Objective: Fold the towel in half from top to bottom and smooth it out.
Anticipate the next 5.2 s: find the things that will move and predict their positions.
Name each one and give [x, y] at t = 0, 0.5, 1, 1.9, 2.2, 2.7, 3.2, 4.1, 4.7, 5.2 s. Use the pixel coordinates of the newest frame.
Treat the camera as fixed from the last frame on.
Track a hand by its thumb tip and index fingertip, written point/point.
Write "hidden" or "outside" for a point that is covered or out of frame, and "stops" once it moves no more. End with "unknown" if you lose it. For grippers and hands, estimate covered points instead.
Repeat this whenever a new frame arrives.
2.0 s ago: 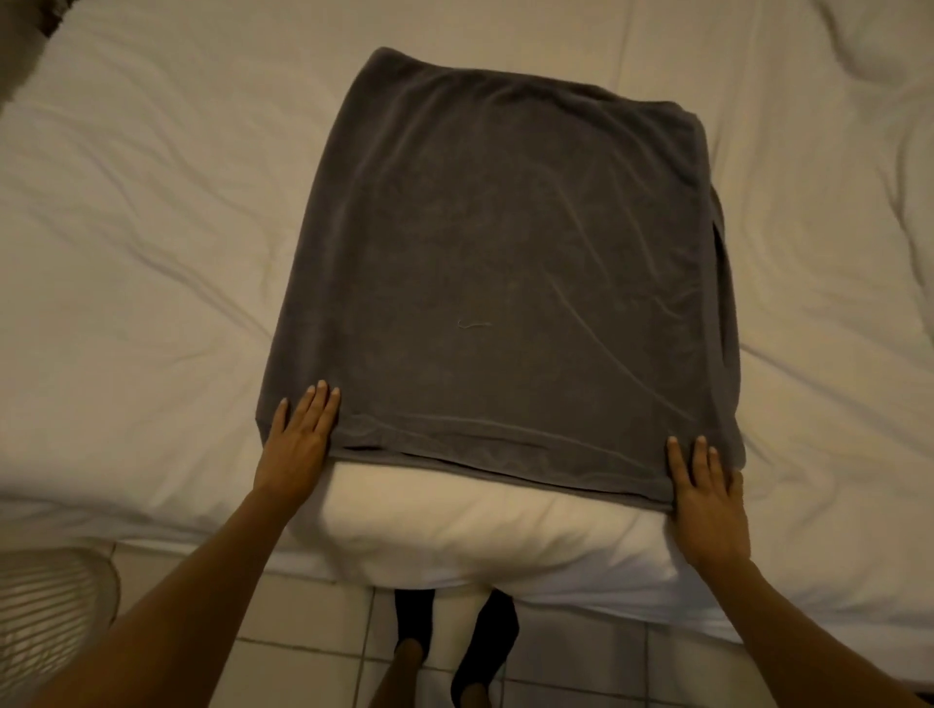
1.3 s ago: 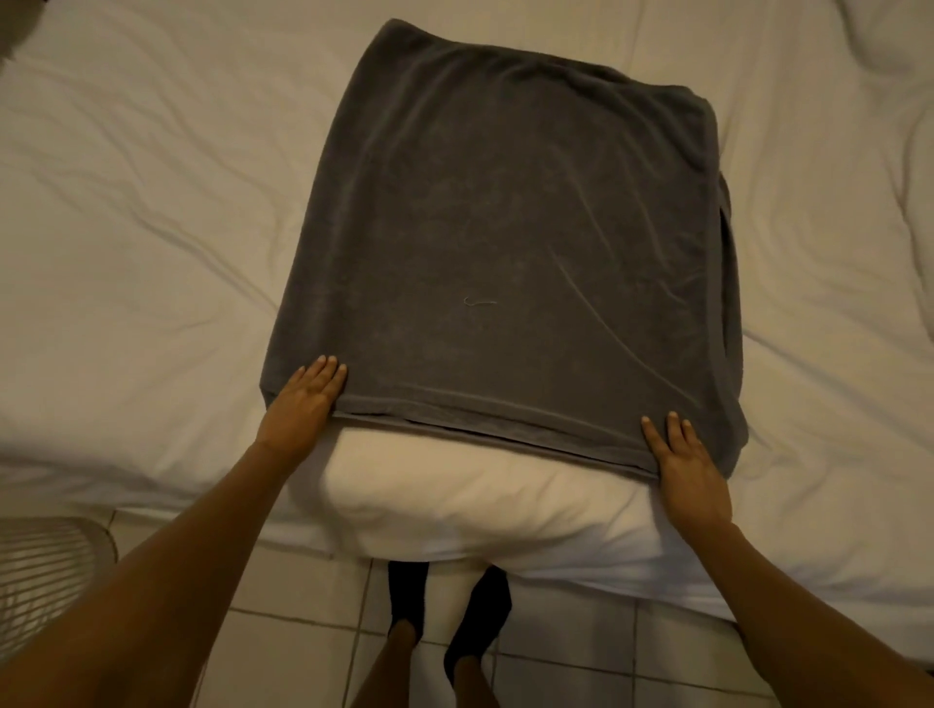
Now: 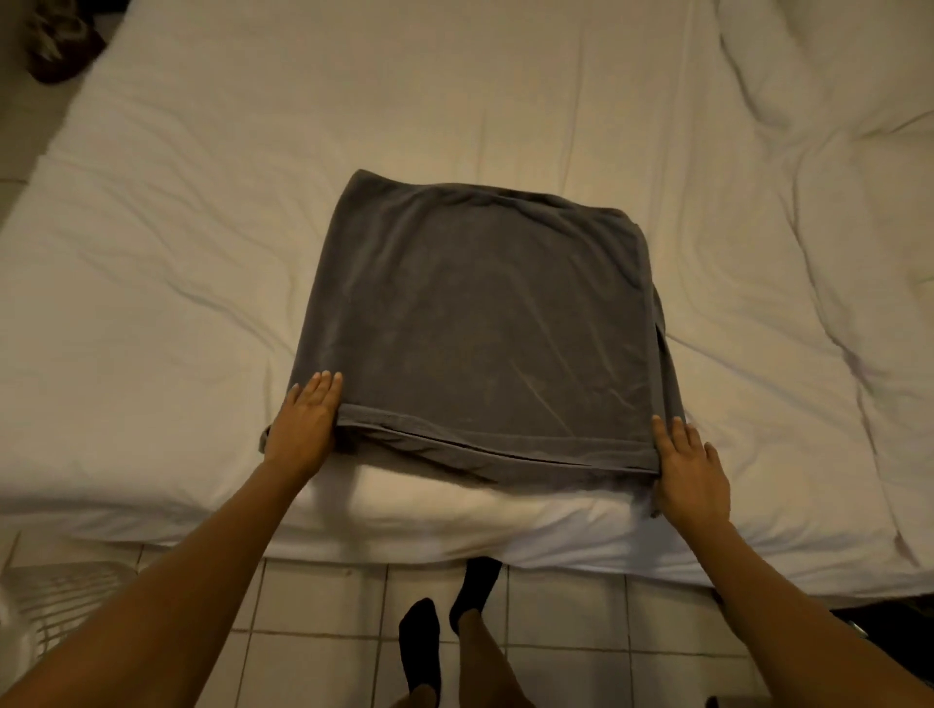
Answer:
gray towel: [485, 336] [497, 299] [505, 272] [497, 266] [495, 263] [485, 295] [479, 367] [476, 388] stops
left hand: [322, 413]/[331, 363] [343, 274]/[348, 241] [373, 168]/[374, 128] [427, 334]/[415, 289] [400, 325]/[396, 287] [363, 363]/[379, 326] [331, 474]/[361, 420] [379, 432]/[367, 397] [308, 341]/[310, 314] [287, 294]/[292, 268]
right hand: [657, 477]/[664, 413] [656, 328]/[655, 282] [647, 214]/[653, 169] [540, 352]/[555, 326] [568, 347]/[568, 304] [585, 398]/[579, 353] [584, 492]/[580, 441] [537, 451]/[556, 423] [419, 436]/[449, 410] [280, 405]/[314, 383]

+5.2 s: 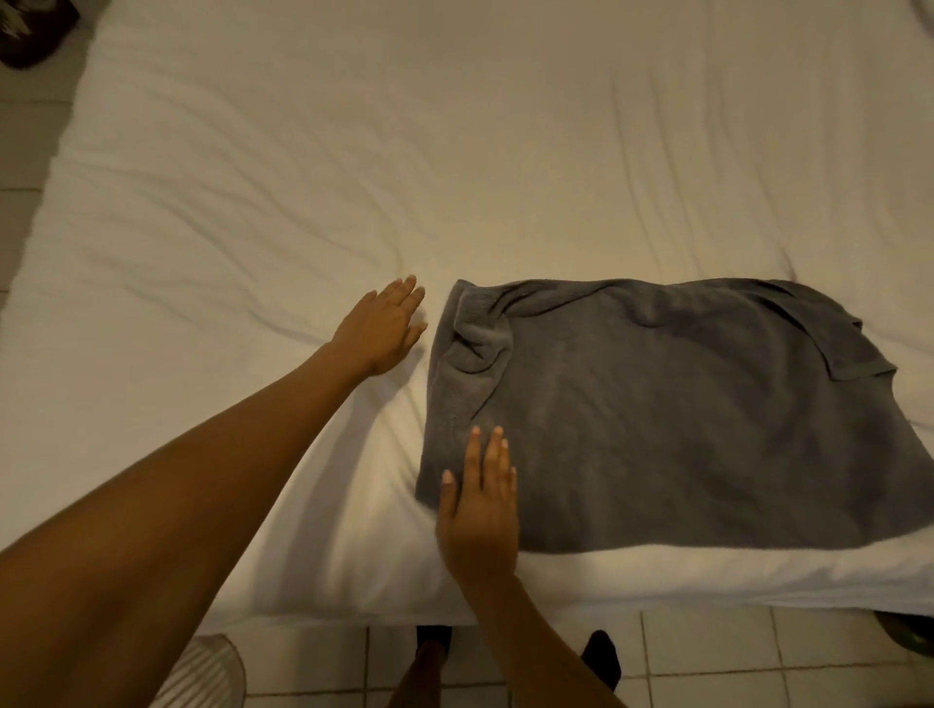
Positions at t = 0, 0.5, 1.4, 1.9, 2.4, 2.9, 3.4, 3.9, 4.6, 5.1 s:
gray towel: [664, 418] [653, 412] [635, 410] [644, 409] [682, 412] [773, 416] [837, 409] [815, 405] stops
left hand: [423, 319]/[418, 282] [471, 290]/[468, 294] [421, 349]/[464, 309] [456, 338]/[489, 304] [488, 309]/[525, 279] [699, 310]/[737, 277] [920, 305]/outside [841, 366]/[844, 324] [834, 344]/[835, 300] [797, 383]/[769, 333]
right hand: [447, 472]/[475, 434] [434, 451]/[464, 419] [390, 512]/[457, 442] unknown

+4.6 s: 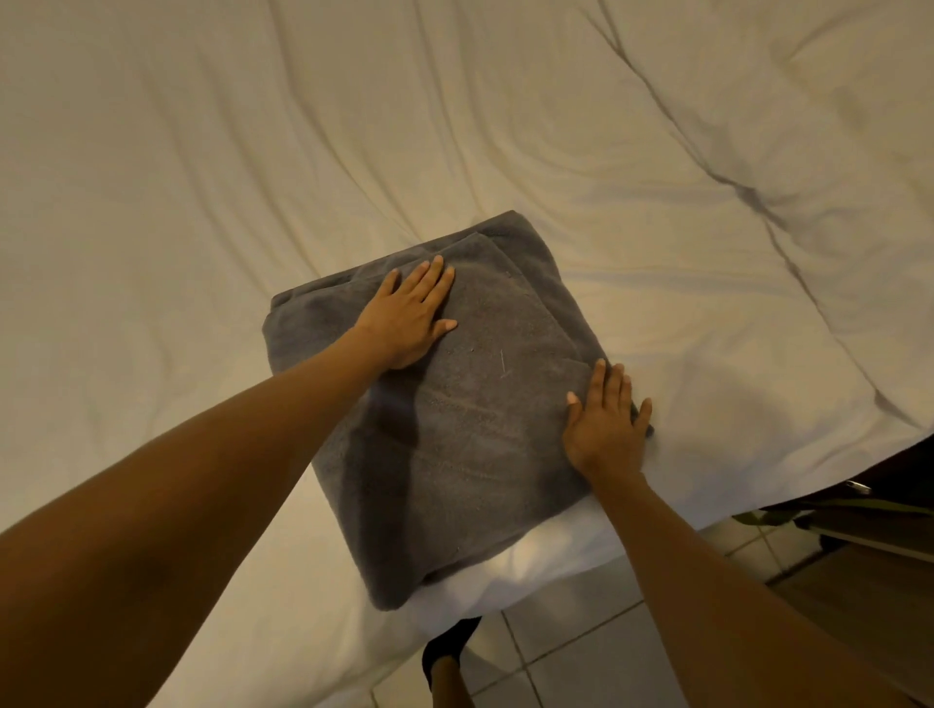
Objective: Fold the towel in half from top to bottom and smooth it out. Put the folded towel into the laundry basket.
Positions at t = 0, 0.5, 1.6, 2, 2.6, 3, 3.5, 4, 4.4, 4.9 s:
gray towel: [450, 397] [450, 397] [450, 397] [450, 397] [459, 398] [457, 401] [452, 422] [432, 458] [290, 540] outside
left hand: [455, 319]/[449, 265] [389, 396]/[369, 340] [460, 545]/[434, 483] [462, 510]/[439, 454] [449, 520]/[425, 455] [446, 512]/[431, 453] [420, 533]/[387, 470] [320, 549]/[300, 454] [67, 707]/[20, 583] outside
right hand: [575, 394]/[607, 364] [506, 466]/[523, 431] [565, 481]/[549, 420] [539, 473]/[536, 406] [555, 470]/[530, 398] [568, 472]/[536, 404] [566, 507]/[533, 425] [566, 493]/[536, 386] [438, 528]/[347, 389] outside

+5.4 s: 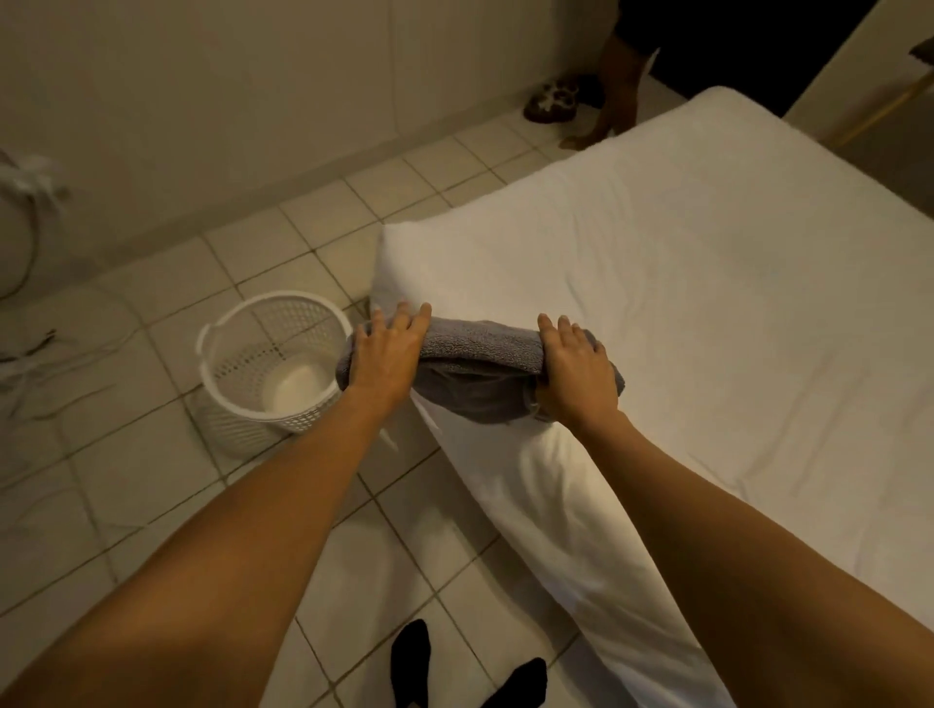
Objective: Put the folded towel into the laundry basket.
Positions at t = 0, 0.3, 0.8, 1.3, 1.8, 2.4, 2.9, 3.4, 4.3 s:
gray towel: [480, 365] [383, 350] [280, 310] [244, 286] [231, 287] [237, 277] [240, 281] [244, 307] [278, 349]
left hand: [400, 351]/[420, 299] [298, 342]/[310, 288] [202, 323]/[196, 267] [190, 300]/[173, 255] [180, 299]/[178, 268] [218, 278]/[207, 263] [232, 287]/[220, 276] [231, 314]/[221, 306] [255, 337]/[273, 355]
right hand: [534, 381]/[546, 316] [435, 350]/[434, 288] [325, 299]/[317, 248] [287, 274]/[277, 229] [265, 279]/[268, 244] [249, 280]/[275, 259] [246, 281]/[272, 263] [247, 300]/[266, 283] [289, 357]/[293, 335]

